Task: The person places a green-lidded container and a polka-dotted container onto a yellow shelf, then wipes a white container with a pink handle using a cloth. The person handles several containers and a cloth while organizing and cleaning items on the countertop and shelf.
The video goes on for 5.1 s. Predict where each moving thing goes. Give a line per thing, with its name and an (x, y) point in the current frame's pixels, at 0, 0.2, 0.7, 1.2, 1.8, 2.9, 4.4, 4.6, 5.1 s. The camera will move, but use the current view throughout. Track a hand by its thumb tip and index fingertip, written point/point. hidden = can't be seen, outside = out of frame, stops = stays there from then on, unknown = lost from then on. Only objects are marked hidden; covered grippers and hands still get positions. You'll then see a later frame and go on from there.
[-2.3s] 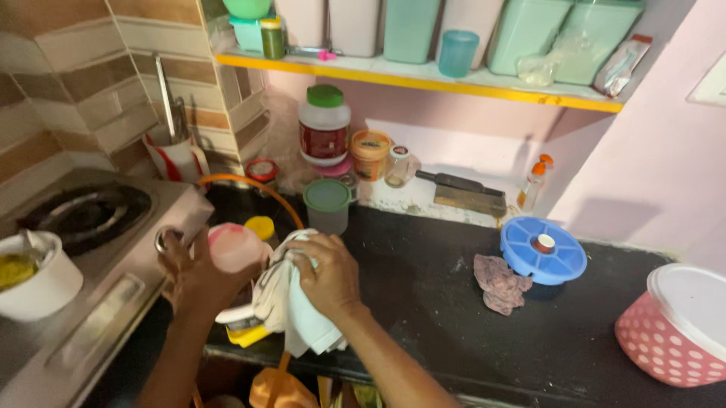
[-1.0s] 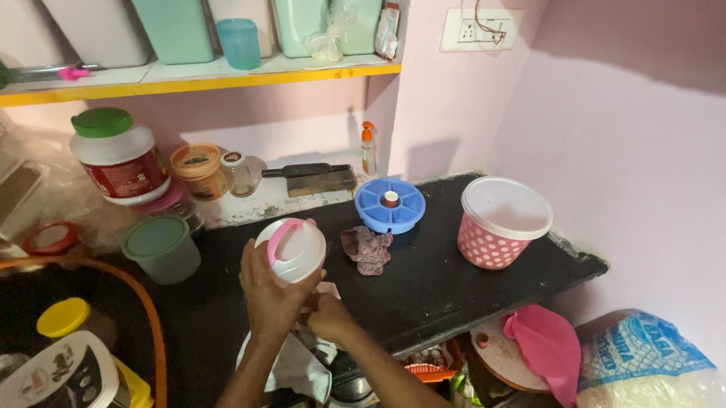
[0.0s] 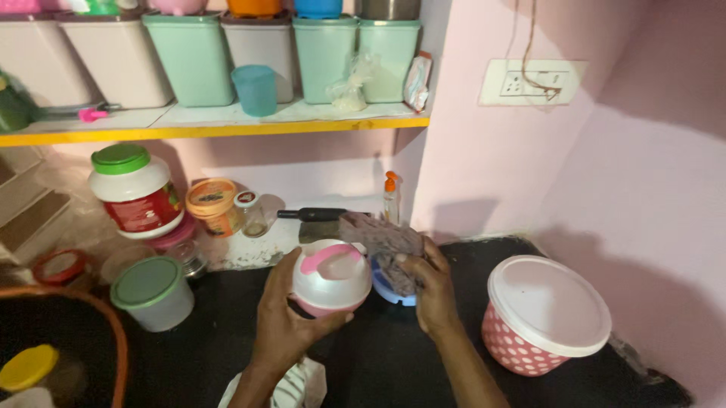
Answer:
white and pink container with pink handle: (330, 278) (316, 248) (308, 225) (304, 262) (308, 223) (309, 209) (318, 213) (309, 220) (321, 219)
mauve patterned cloth: (383, 244) (360, 220) (283, 264) hidden hidden hidden hidden hidden hidden
left hand: (346, 318)/(294, 250) (327, 274)/(267, 215) (265, 225)/(280, 187) (290, 228)/(312, 199) (283, 187)/(313, 165) (307, 191)/(307, 160) (256, 180)/(316, 162) (257, 176)/(315, 166) (281, 198)/(314, 165)
right hand: (405, 264)/(400, 241) (377, 260)/(379, 217) (403, 244)/(417, 194) (291, 213)/(326, 174) (314, 176)/(336, 115) (346, 285)/(339, 200) (414, 208)/(416, 139) (407, 265)/(342, 221) (387, 256)/(361, 225)

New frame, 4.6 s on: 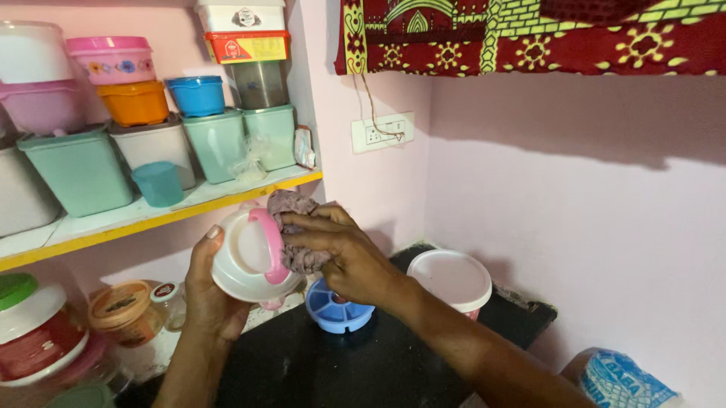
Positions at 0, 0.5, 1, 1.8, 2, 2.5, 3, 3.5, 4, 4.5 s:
white and pink container with pink handle: (256, 256) (265, 253) (244, 266) (285, 280) (259, 265) (257, 275) (255, 277) (256, 275) (258, 262) (254, 248)
mauve patterned cloth: (297, 230) (312, 248) (297, 270) (307, 230) (287, 256) (344, 252) (335, 284) (326, 334) (330, 347) (333, 318)
left hand: (212, 231)/(250, 218) (235, 242)/(248, 218) (218, 265)/(224, 233) (247, 254)/(278, 245) (222, 255)/(262, 238) (203, 268)/(241, 245) (205, 269)/(237, 244) (228, 274)/(238, 237) (233, 260)/(240, 225) (231, 252)/(232, 211)
right hand: (335, 263)/(283, 244) (321, 264)/(297, 247) (302, 279)/(283, 254) (312, 254)/(315, 232) (293, 280)/(296, 258) (366, 226)/(350, 222) (325, 258)/(333, 246) (306, 278)/(294, 262) (302, 259)/(296, 247) (304, 262)/(296, 253)

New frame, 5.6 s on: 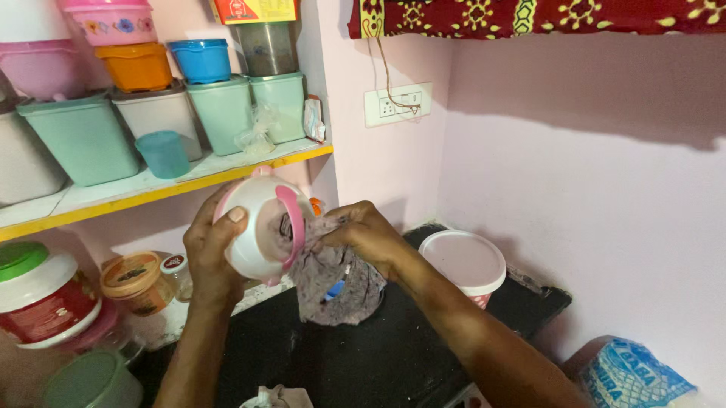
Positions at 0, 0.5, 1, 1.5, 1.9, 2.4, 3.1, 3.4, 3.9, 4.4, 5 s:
white and pink container with pink handle: (262, 227) (268, 230) (261, 233) (279, 245) (271, 221) (275, 217) (275, 214) (252, 219) (257, 232) (266, 210) (277, 227)
mauve patterned cloth: (334, 278) (340, 271) (335, 278) (341, 272) (348, 218) (310, 303) (314, 253) (308, 313) (317, 301) (352, 220) (343, 209)
left hand: (236, 214)/(241, 180) (234, 211)/(252, 192) (236, 222)/(244, 199) (251, 224)/(263, 207) (242, 223)/(239, 193) (290, 245)/(243, 189) (287, 238)/(245, 187) (267, 242)/(225, 194) (245, 244)/(225, 206) (219, 225)/(246, 186) (239, 227)/(266, 203)
right hand: (320, 243)/(310, 226) (316, 232)/(309, 213) (312, 234)/(306, 225) (330, 251)/(329, 239) (366, 218)/(372, 190) (300, 269)/(305, 221) (319, 263)/(313, 208) (303, 298)/(293, 245) (316, 284)/(285, 246) (367, 216)/(375, 157) (337, 215)/(325, 173)

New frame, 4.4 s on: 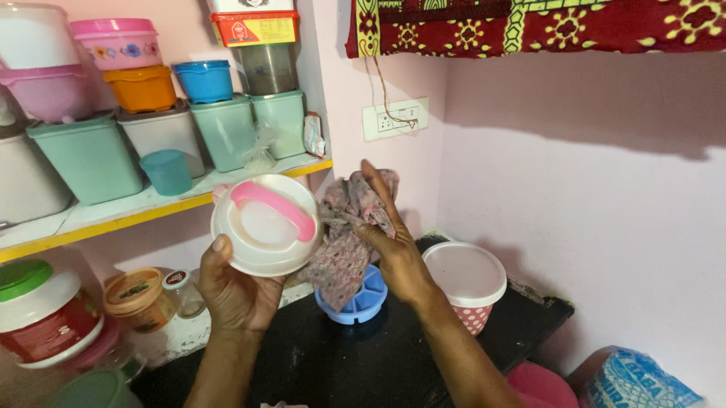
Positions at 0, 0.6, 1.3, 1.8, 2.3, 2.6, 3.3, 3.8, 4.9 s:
white and pink container with pink handle: (267, 224) (277, 240) (284, 270) (290, 278) (290, 260) (284, 256) (284, 261) (272, 271) (284, 277)
mauve patterned cloth: (349, 232) (340, 222) (317, 227) (298, 243) (350, 266) (325, 224) (296, 215) (275, 234) (289, 246)
left hand: (222, 241)/(248, 202) (241, 241)/(267, 218) (303, 283)/(274, 242) (305, 273)/(277, 237) (305, 281)/(264, 229) (304, 284)/(262, 221) (313, 291)/(262, 233) (310, 290)/(258, 231) (314, 296)/(272, 232)
right hand: (364, 229)/(371, 172) (335, 228)/(323, 188) (311, 223)/(298, 226) (304, 251)/(299, 248) (352, 209)/(344, 204) (329, 219)/(317, 211) (294, 213)/(295, 208) (277, 239)/(280, 193) (295, 244)/(285, 243)

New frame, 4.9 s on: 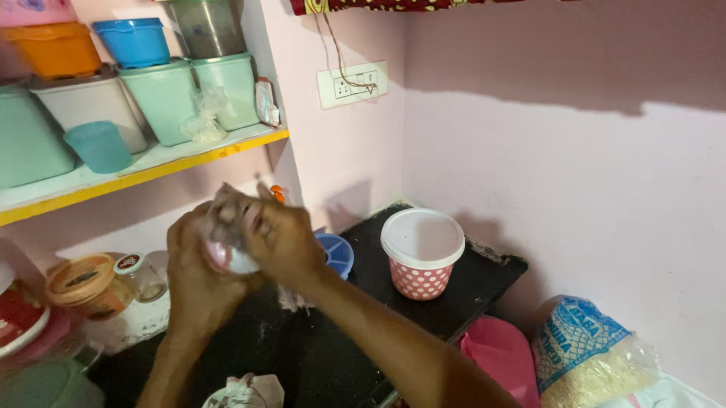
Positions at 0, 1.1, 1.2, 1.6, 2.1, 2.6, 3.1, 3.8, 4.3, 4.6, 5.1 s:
white and pink container with pink handle: (233, 249) (235, 228) (232, 227) (216, 252) (216, 243) (217, 235) (231, 216) (197, 238) (208, 252) (218, 254) (217, 245)
mauve patterned cloth: (233, 215) (266, 190) (261, 186) (222, 216) (216, 204) (259, 197) (202, 245) (208, 227) (207, 229) (224, 218) (284, 243)
left hand: (267, 267)/(216, 202) (272, 259)/(201, 195) (266, 253)/(212, 193) (263, 263)/(215, 211) (253, 255)/(188, 205) (256, 268)/(188, 219) (249, 249)/(191, 217) (247, 251)/(186, 212) (245, 266)/(196, 234) (247, 277)/(206, 233) (237, 263)/(187, 221)
right hand: (238, 212)/(228, 212) (254, 170)/(256, 190) (250, 176)/(253, 191) (228, 225)/(201, 215) (231, 206)/(215, 192) (234, 188)/(228, 187) (238, 214)/(224, 192) (204, 239)/(203, 221) (213, 246)/(199, 218) (226, 220)/(221, 212) (292, 182)/(290, 179)

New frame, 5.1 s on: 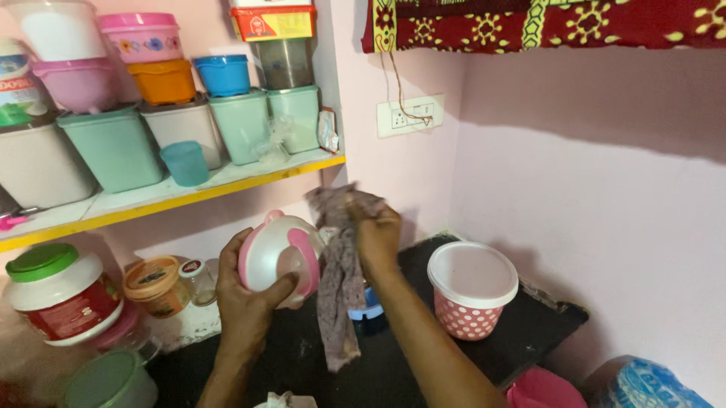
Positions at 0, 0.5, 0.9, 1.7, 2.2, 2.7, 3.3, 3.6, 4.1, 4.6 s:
white and pink container with pink handle: (280, 258) (262, 244) (267, 242) (279, 233) (256, 253) (278, 252) (284, 234) (281, 256) (287, 242) (284, 244)
mauve patterned cloth: (338, 261) (317, 277) (314, 236) (307, 228) (283, 265) (329, 270) (321, 248) (313, 253) (315, 262) (333, 248)
left hand: (296, 277)/(256, 233) (263, 239)/(243, 215) (266, 232)/(248, 207) (247, 216)/(261, 208) (249, 235)/(238, 224) (258, 234)/(269, 228) (257, 238)/(279, 219) (263, 258)/(285, 240) (261, 254)/(285, 235) (256, 243)/(274, 228)
right hand: (350, 203)/(348, 200) (328, 269)/(302, 237) (319, 251)/(302, 230) (314, 236)/(306, 195) (306, 297)/(279, 263) (343, 241)/(327, 208) (329, 256)/(317, 214) (332, 235)/(322, 207) (332, 253)/(327, 219) (337, 248)/(337, 210)

